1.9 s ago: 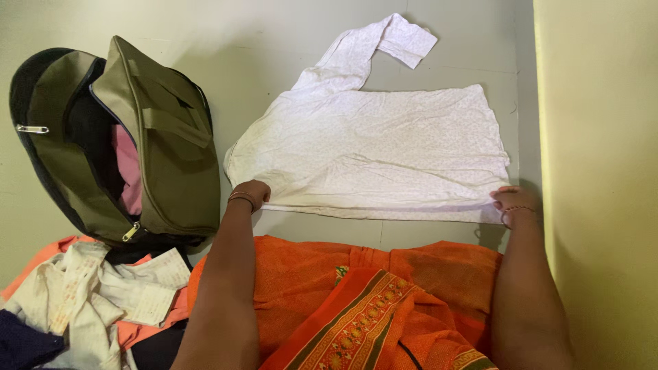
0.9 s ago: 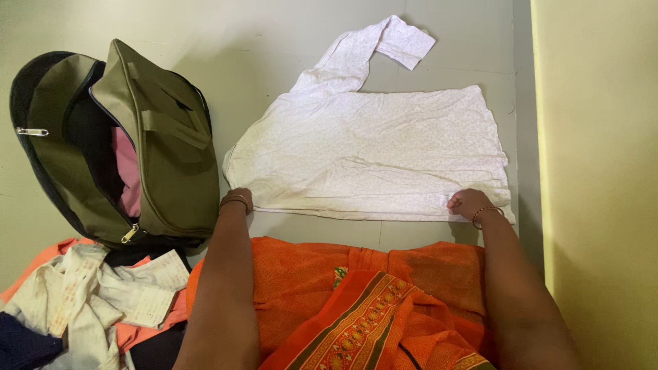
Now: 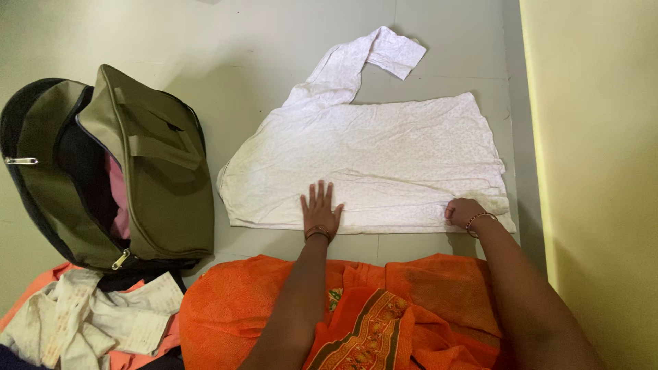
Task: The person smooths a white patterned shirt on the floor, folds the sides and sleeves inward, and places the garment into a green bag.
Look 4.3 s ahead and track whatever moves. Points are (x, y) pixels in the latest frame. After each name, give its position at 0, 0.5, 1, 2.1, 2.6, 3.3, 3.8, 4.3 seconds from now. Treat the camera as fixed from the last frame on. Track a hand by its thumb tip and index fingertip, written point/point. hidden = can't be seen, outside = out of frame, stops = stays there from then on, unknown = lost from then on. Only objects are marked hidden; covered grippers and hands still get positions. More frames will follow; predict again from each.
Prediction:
white patterned shirt: (365, 164) (365, 164) (365, 164) (365, 164) (365, 164) (365, 164) (360, 173) (357, 176)
left hand: (343, 205)/(332, 183) (291, 191)/(270, 182) (365, 209)/(364, 187) (351, 199)/(343, 179) (290, 199)/(270, 191) (311, 201)/(307, 196) (303, 229)/(299, 215) (255, 232)/(251, 214)
right hand: (447, 223)/(449, 219) (444, 220)/(446, 218) (393, 205)/(390, 195) (415, 215)/(409, 188) (414, 214)/(408, 190) (421, 213)/(417, 190) (429, 230)/(423, 209) (442, 223)/(447, 204)

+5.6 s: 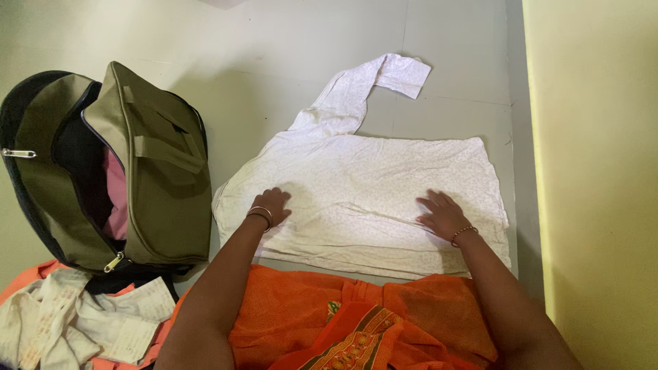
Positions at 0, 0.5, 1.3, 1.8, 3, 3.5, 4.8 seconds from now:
white patterned shirt: (361, 200) (361, 200) (361, 200) (358, 205) (363, 210) (370, 198) (359, 222)
left hand: (289, 212)/(288, 195) (312, 176)/(308, 165) (302, 174)/(289, 158) (313, 122)/(301, 115) (367, 133)/(360, 123) (317, 119)/(318, 105) (292, 240)/(274, 237)
right hand: (421, 219)/(421, 199) (413, 186)/(422, 169) (441, 171)/(461, 155) (429, 173)/(443, 158) (431, 175)/(445, 160) (431, 175)/(445, 160) (460, 215)/(460, 213)

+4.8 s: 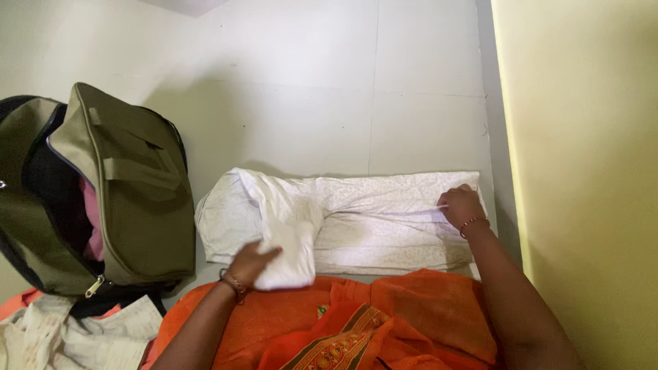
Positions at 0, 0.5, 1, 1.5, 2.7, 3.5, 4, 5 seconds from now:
left hand: (278, 246)/(262, 244) (263, 198)/(243, 189) (245, 181)/(246, 187) (247, 176)/(234, 169) (325, 223)/(313, 218) (273, 183)/(259, 174) (255, 175)/(253, 175) (249, 177)/(234, 165)
right hand: (443, 207)/(442, 205) (461, 202)/(473, 194) (460, 196)/(471, 192) (456, 207)/(465, 212) (459, 209)/(473, 223) (458, 193)/(487, 179) (457, 192)/(495, 178) (467, 176)/(483, 163)

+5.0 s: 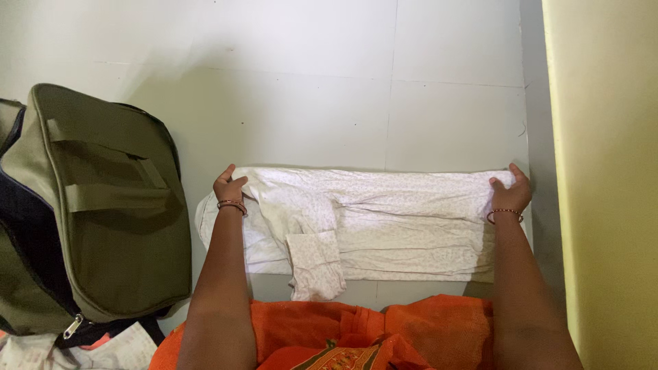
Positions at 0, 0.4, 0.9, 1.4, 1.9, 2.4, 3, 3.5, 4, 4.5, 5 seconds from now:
left hand: (248, 178)/(232, 164) (234, 176)/(231, 174) (236, 188)/(234, 190) (301, 189)/(299, 183) (275, 184)/(260, 173) (274, 186)/(260, 175) (274, 189)/(260, 177) (273, 187)/(260, 176) (347, 207)/(346, 182) (338, 202)/(329, 177) (283, 186)/(262, 169)
right hand: (490, 180)/(510, 166) (490, 174)/(523, 163) (479, 208)/(511, 177) (396, 209)/(400, 203) (465, 216)/(476, 214) (369, 208)/(368, 188) (433, 201)/(447, 178) (457, 192)/(477, 171) (359, 209)/(362, 183) (450, 199)/(468, 175) (452, 198)/(471, 176)

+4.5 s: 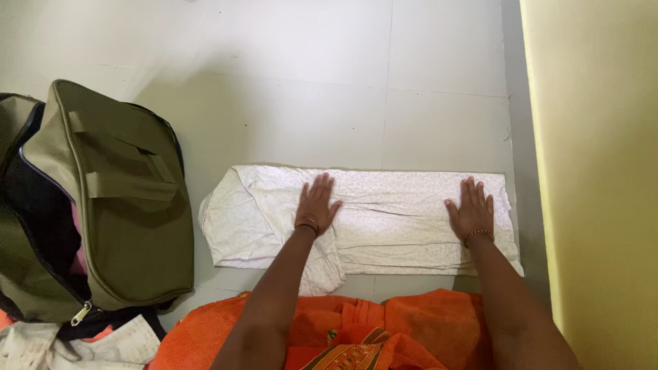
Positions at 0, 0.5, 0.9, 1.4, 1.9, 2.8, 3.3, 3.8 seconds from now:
left hand: (340, 201)/(332, 177) (287, 184)/(267, 167) (304, 170)/(280, 155) (284, 180)/(254, 169) (314, 170)/(294, 150) (354, 203)/(348, 180) stops
right hand: (446, 200)/(464, 179) (449, 200)/(467, 180) (448, 200)/(465, 179) (449, 200)/(467, 179) (449, 199)/(467, 177) (362, 206)/(368, 181) (444, 188)/(459, 167) (364, 214)/(372, 188)

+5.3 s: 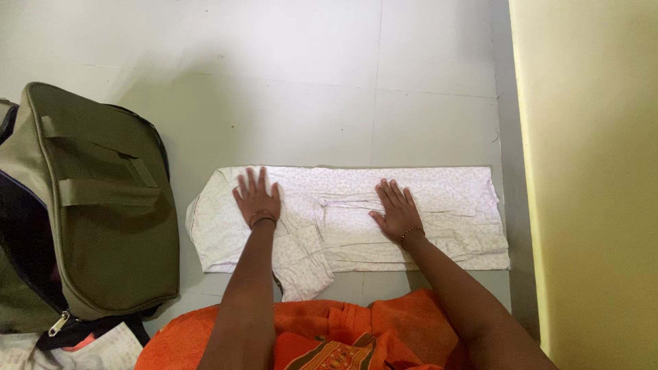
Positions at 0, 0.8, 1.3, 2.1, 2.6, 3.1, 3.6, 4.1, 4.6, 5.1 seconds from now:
left hand: (276, 185)/(262, 168) (354, 209)/(350, 186) (313, 190)/(303, 171) (356, 217)/(349, 192) (325, 201)/(323, 187) (258, 215)/(264, 200) (257, 206)/(260, 200) (261, 209)/(256, 198) (259, 211)/(256, 200) (252, 212)/(256, 198)
right hand: (371, 212)/(379, 186) (372, 209)/(380, 183) (438, 194)/(456, 176) (386, 210)/(398, 186) (415, 202)/(427, 186) (288, 264)/(288, 226) (403, 202)/(425, 183) (451, 200)/(462, 196) (495, 209)/(499, 227) (446, 204)/(459, 199)

